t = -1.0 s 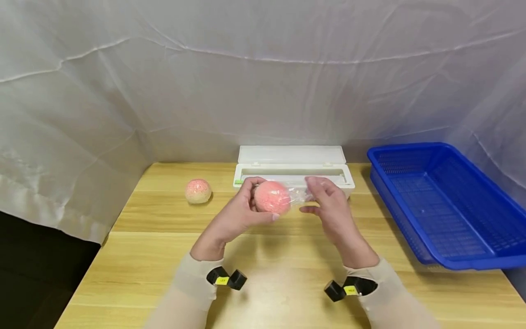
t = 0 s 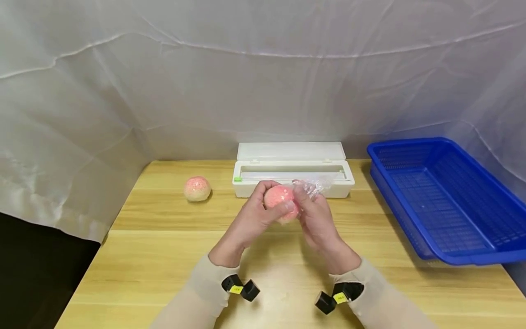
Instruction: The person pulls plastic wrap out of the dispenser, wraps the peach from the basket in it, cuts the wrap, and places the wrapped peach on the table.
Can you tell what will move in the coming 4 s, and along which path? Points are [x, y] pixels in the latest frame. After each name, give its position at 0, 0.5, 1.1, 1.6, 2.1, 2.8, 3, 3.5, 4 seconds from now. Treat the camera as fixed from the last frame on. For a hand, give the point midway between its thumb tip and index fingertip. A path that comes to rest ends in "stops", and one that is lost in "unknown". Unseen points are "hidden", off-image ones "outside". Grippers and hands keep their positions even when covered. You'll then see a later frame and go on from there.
pink and yellow peach: [281, 203] [292, 209] [291, 209] [291, 212] [287, 213] [287, 206] [290, 208] [290, 210] [289, 212]
clear plastic wrap sheet: [302, 192] [307, 201] [306, 202] [305, 206] [293, 212] [287, 206] [291, 208] [290, 210] [290, 213]
left hand: [289, 195] [297, 202] [296, 205] [296, 206] [288, 205] [299, 205] [301, 202] [293, 191] [295, 201]
right hand: [297, 184] [303, 186] [305, 187] [305, 191] [283, 201] [294, 191] [298, 191] [296, 189] [292, 190]

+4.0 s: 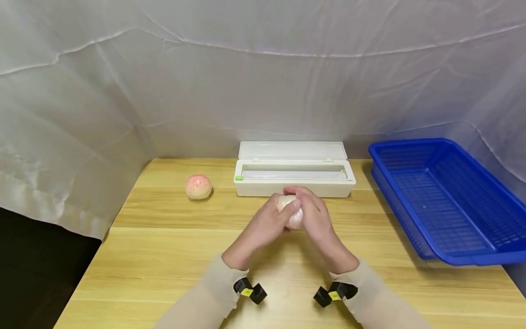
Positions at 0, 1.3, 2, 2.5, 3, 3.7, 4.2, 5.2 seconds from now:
pink and yellow peach: [290, 211] [295, 214] [282, 204] [282, 210] [289, 208] [284, 204] [265, 208] [210, 213]
clear plastic wrap sheet: [292, 212] [296, 211] [282, 203] [282, 210] [289, 208] [284, 204] [265, 208] [210, 213]
left hand: [296, 200] [299, 199] [281, 183] [283, 198] [284, 191] [290, 202] [267, 205] [207, 211]
right hand: [293, 189] [298, 193] [283, 200] [292, 195] [297, 198] [286, 205] [303, 210] [315, 222]

